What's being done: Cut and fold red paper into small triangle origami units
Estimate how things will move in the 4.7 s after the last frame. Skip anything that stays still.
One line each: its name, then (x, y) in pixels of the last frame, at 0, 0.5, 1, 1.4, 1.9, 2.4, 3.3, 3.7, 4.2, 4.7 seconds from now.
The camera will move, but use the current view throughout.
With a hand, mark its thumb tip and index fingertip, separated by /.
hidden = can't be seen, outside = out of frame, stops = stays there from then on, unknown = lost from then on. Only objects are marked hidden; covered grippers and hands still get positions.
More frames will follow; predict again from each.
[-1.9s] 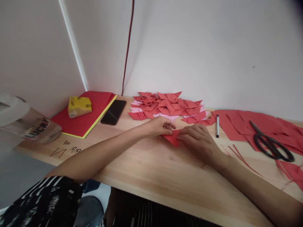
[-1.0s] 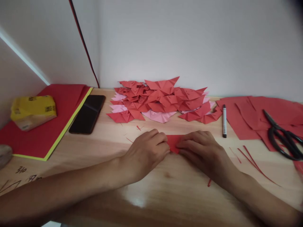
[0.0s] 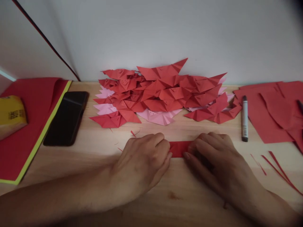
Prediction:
folded red paper piece: (177, 149) (177, 149) (178, 149) (177, 146) (177, 147) (183, 153) (176, 160) (178, 158) (175, 156) (175, 154)
left hand: (167, 153)/(161, 158) (166, 152)/(161, 160) (165, 152)/(162, 160) (164, 156)/(173, 156) (167, 167)/(171, 158) (169, 164)/(174, 154) (152, 180)/(164, 165) (167, 184)/(175, 163) (161, 178)/(174, 162) (160, 177)/(175, 161)
right hand: (187, 153)/(195, 160) (187, 150)/(195, 160) (188, 149)/(194, 160) (186, 149)/(193, 158) (191, 149)/(186, 149) (198, 172)/(190, 152) (181, 187)/(179, 164) (181, 194)/(180, 163) (175, 191)/(171, 162) (192, 191)/(184, 159)

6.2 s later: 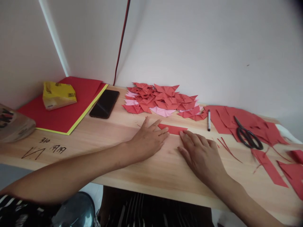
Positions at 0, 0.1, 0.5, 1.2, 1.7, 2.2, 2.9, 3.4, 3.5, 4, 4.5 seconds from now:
right hand: (180, 145)/(181, 133) (181, 145)/(182, 133) (168, 146)/(170, 132) (171, 143)/(174, 128) (171, 147)/(173, 131) (169, 144)/(171, 132) (169, 141)/(172, 129) (175, 139)/(179, 127) (179, 140)/(183, 128) (167, 150)/(172, 134) (168, 148)/(172, 133)

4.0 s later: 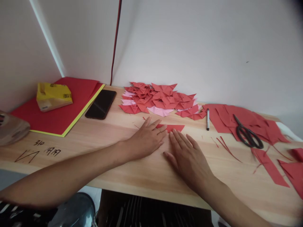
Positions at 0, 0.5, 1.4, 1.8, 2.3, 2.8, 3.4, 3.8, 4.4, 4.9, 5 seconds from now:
right hand: (165, 150)/(170, 134) (166, 149)/(170, 134) (175, 151)/(175, 135) (172, 146)/(172, 133) (179, 135)/(178, 138) (171, 133)/(184, 135) (175, 136)/(187, 141) (179, 136)/(190, 142) (168, 142)/(166, 135) (182, 142)/(180, 134) (182, 142)/(180, 134)

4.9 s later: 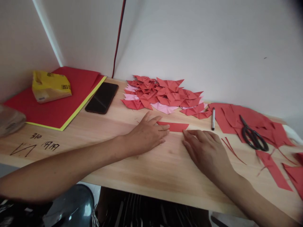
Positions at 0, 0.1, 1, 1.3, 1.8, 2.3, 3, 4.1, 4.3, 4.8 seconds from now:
folded red paper piece: (173, 127) (173, 127) (168, 126) (166, 126) (167, 127) (171, 127) (170, 126) (167, 126) stops
left hand: (165, 140)/(169, 135) (165, 139)/(169, 135) (167, 133)/(164, 125) (167, 132)/(165, 126) (166, 133)/(164, 127) (168, 132)/(165, 131) (168, 132)/(168, 135) (160, 136)/(165, 139) (160, 136)/(166, 139) (163, 136)/(167, 138)
right hand: (186, 141)/(185, 133) (187, 141)/(185, 133) (174, 130)/(175, 127) (172, 130)/(173, 127) (174, 130)/(176, 130) (174, 131)/(176, 129) (172, 135)/(172, 136) stops

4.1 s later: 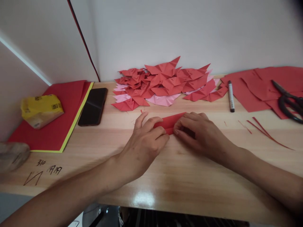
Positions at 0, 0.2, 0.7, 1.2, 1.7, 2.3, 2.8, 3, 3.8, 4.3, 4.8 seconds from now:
left hand: (162, 138)/(169, 140) (162, 138)/(169, 140) (164, 138)/(170, 138) (167, 142)/(171, 138) (166, 140)/(170, 139) (166, 140)/(169, 140) (163, 141)/(166, 141) (163, 140)/(168, 141) (169, 136)/(168, 136) (170, 133)/(170, 135) (170, 133)/(169, 133)

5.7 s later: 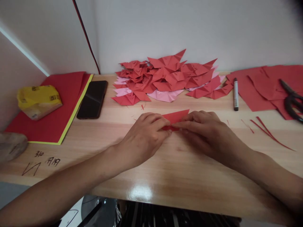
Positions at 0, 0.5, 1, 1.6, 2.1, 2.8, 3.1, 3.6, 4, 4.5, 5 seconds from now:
folded red paper piece: (171, 119) (172, 120) (171, 121) (172, 126) (171, 127) (170, 125) stops
left hand: (166, 135)/(171, 136) (163, 133)/(171, 131) (172, 132)/(169, 129) (171, 131)/(168, 135) (166, 130)/(164, 130) (161, 132)/(164, 131) (162, 134)/(163, 133) (165, 136)/(168, 131) (166, 140)/(172, 130) stops
right hand: (186, 130)/(174, 127) (193, 139)/(178, 136) (183, 131)/(179, 124) (181, 128)/(181, 132) (178, 124)/(182, 129) (177, 120)/(182, 128) (176, 120)/(181, 128) (177, 120)/(181, 127) (176, 120)/(180, 127) (179, 133)/(172, 117) (175, 151)/(169, 127)

